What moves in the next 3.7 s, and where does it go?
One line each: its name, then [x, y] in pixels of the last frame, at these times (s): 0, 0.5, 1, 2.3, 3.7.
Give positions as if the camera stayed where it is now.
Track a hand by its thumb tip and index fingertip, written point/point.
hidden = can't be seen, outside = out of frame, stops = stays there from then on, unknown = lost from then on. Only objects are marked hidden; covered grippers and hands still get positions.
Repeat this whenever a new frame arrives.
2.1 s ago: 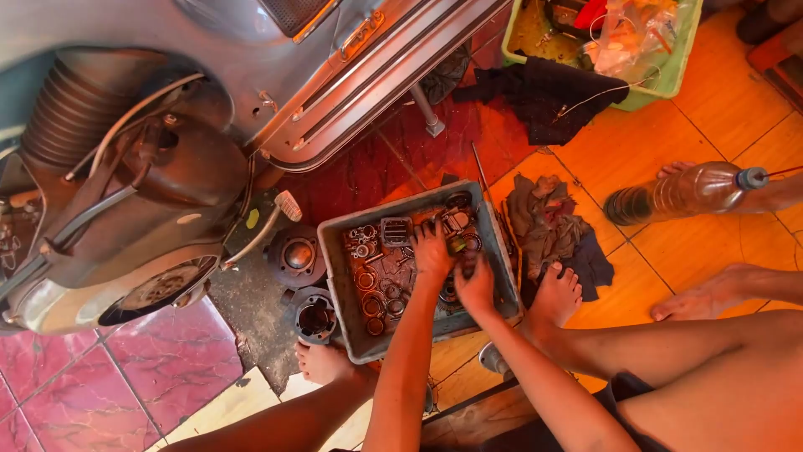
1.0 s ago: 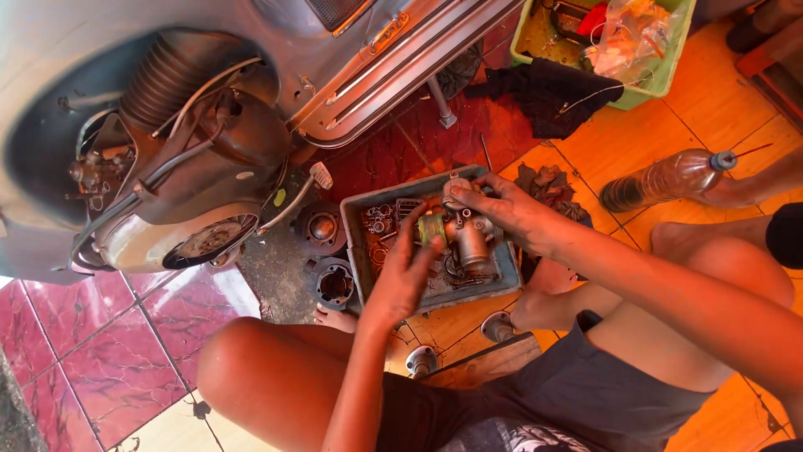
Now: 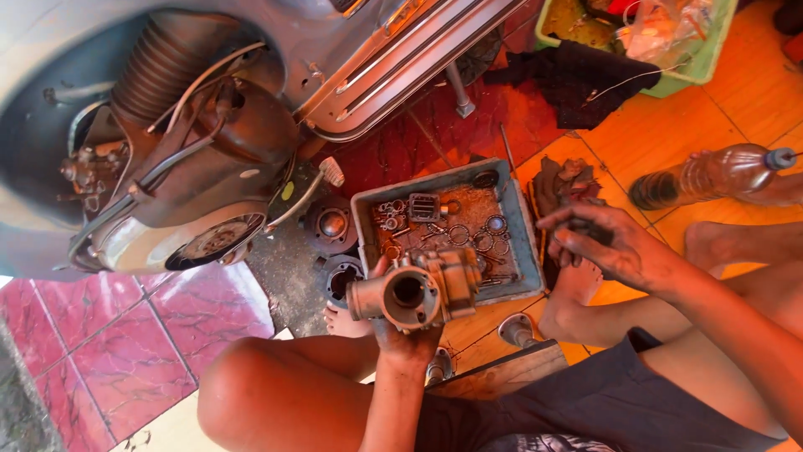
metal carburetor: [417, 290] [486, 264] [481, 262] [312, 315] [314, 339]
left hand: [380, 269]/[407, 262] [449, 262]/[482, 275] [445, 288]/[470, 276] [260, 371]/[307, 278] [332, 292]/[336, 303]
right hand: [560, 238]/[539, 229] [509, 308]/[505, 226] [518, 277]/[503, 223] [511, 242]/[510, 222] [530, 189]/[531, 186]

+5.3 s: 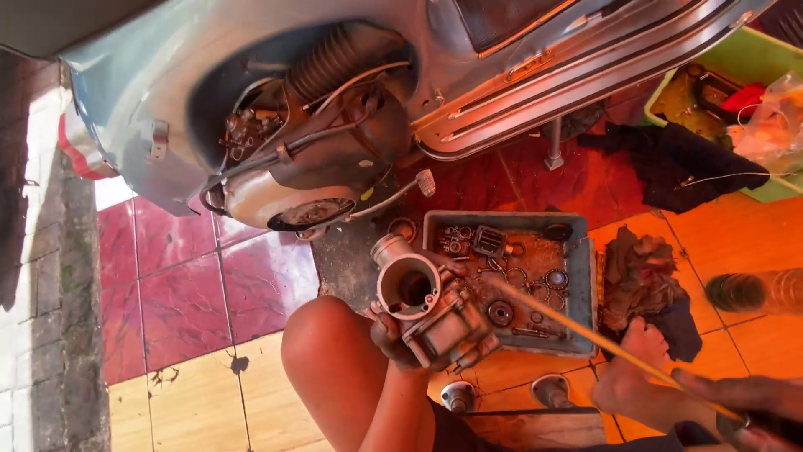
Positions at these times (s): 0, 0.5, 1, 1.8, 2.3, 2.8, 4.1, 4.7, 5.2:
metal carburetor: [429, 303] [424, 299] [424, 304] [402, 332] [411, 329] [353, 318] [361, 284] [437, 300] [440, 297]
long black-handled screwdriver: hidden hidden [613, 360] [589, 341] [599, 376] [535, 356] [474, 281] [543, 306] [550, 306]
left hand: [358, 261]/[409, 219] [356, 275]/[382, 246] [376, 286]/[394, 258] [380, 276]/[389, 254] [375, 284]/[379, 265] [357, 278]/[358, 253] [334, 298]/[349, 277] [418, 296]/[436, 285] [420, 296]/[433, 286]

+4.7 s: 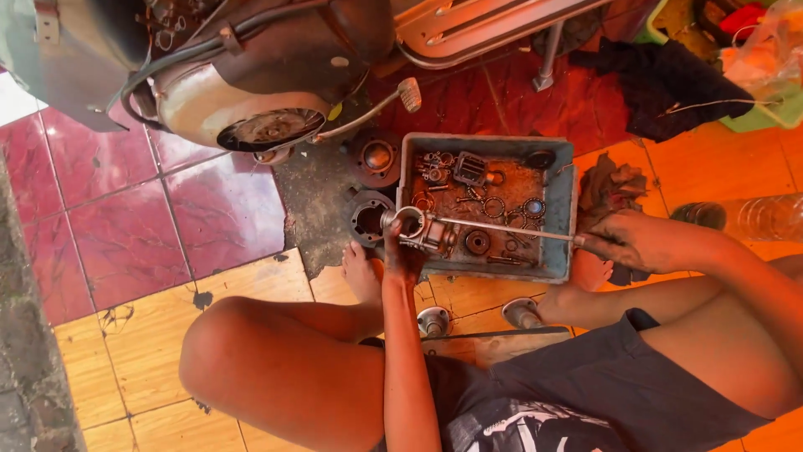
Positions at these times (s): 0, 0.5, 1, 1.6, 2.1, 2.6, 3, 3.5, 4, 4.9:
left hand: [399, 225]/[416, 214] [399, 226]/[412, 216] [394, 212]/[407, 207] [390, 214]/[401, 203] [391, 214]/[403, 204] [386, 217]/[394, 209] [384, 220]/[395, 208] [388, 218]/[399, 206] [390, 220]/[400, 209] [397, 221]/[408, 207]
right hand: [579, 246]/[617, 260] [584, 263]/[614, 251] [596, 236]/[609, 229] [600, 256]/[601, 232] [612, 258]/[617, 236] [601, 261]/[608, 248] [601, 257]/[614, 235] [596, 256]/[611, 245] [602, 258]/[613, 250] [593, 258]/[623, 243]

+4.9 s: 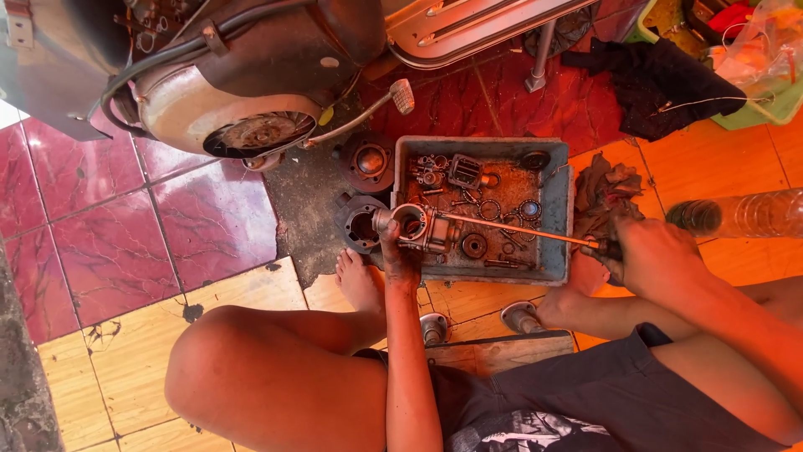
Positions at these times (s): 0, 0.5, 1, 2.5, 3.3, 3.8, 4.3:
right hand: [594, 260]/[624, 244] [610, 263]/[624, 245] [618, 268]/[614, 234] [606, 261]/[617, 225] [601, 265]/[619, 242] [601, 264]/[615, 245] [604, 269]/[632, 248]

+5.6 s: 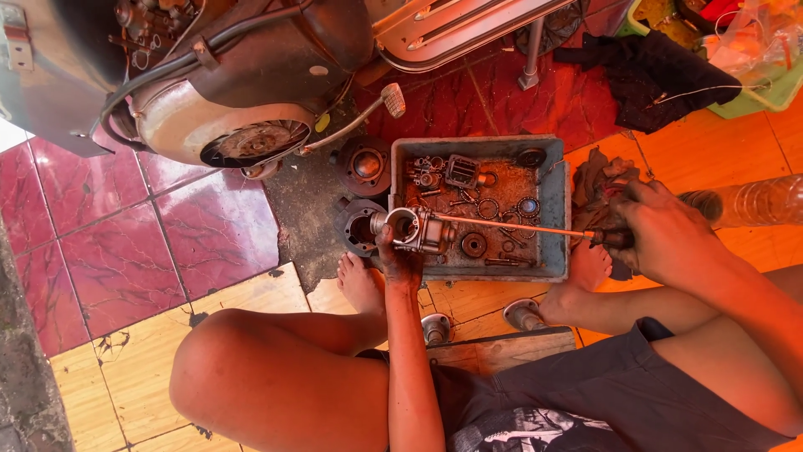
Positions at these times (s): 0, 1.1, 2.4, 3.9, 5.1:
metal carburetor: [415, 230] [414, 225] [400, 221] [413, 227] [423, 230]
long black-handled screwdriver: [540, 229] [546, 222] [543, 249] [538, 258] [537, 262]
left hand: [389, 228]/[401, 213] [383, 216]/[403, 204] [365, 218]/[405, 205] [380, 214]/[403, 209] [395, 216]/[419, 211]
right hand: [616, 251]/[618, 219] [614, 245]/[629, 226] [603, 270]/[582, 243] [596, 274]/[575, 261] [617, 278]/[604, 239]

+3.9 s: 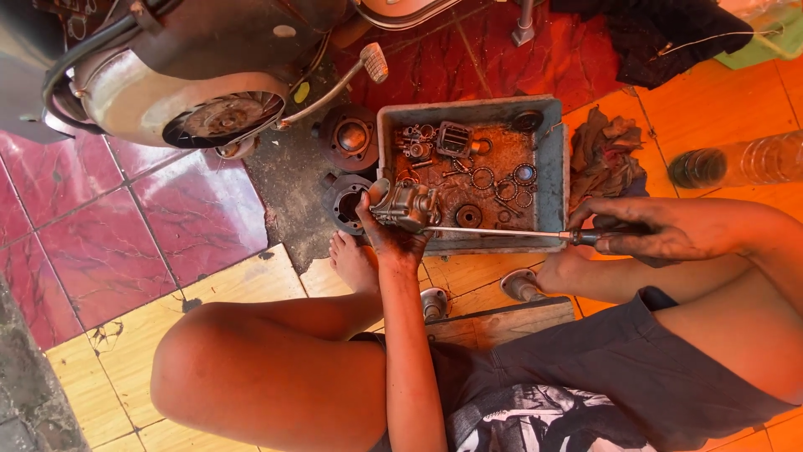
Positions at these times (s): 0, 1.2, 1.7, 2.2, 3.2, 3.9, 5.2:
left hand: [368, 193]/[393, 186] [384, 193]/[411, 186] [383, 192]/[410, 184] [388, 191]/[411, 183] [375, 190]/[410, 177] [370, 192]/[406, 178] [379, 191]/[411, 182]
right hand: [598, 249]/[576, 235] [618, 249]/[605, 209] [602, 254]/[605, 202] [599, 258]/[623, 233] [590, 249]/[625, 227] [607, 255]/[610, 234] [609, 244]/[618, 243]

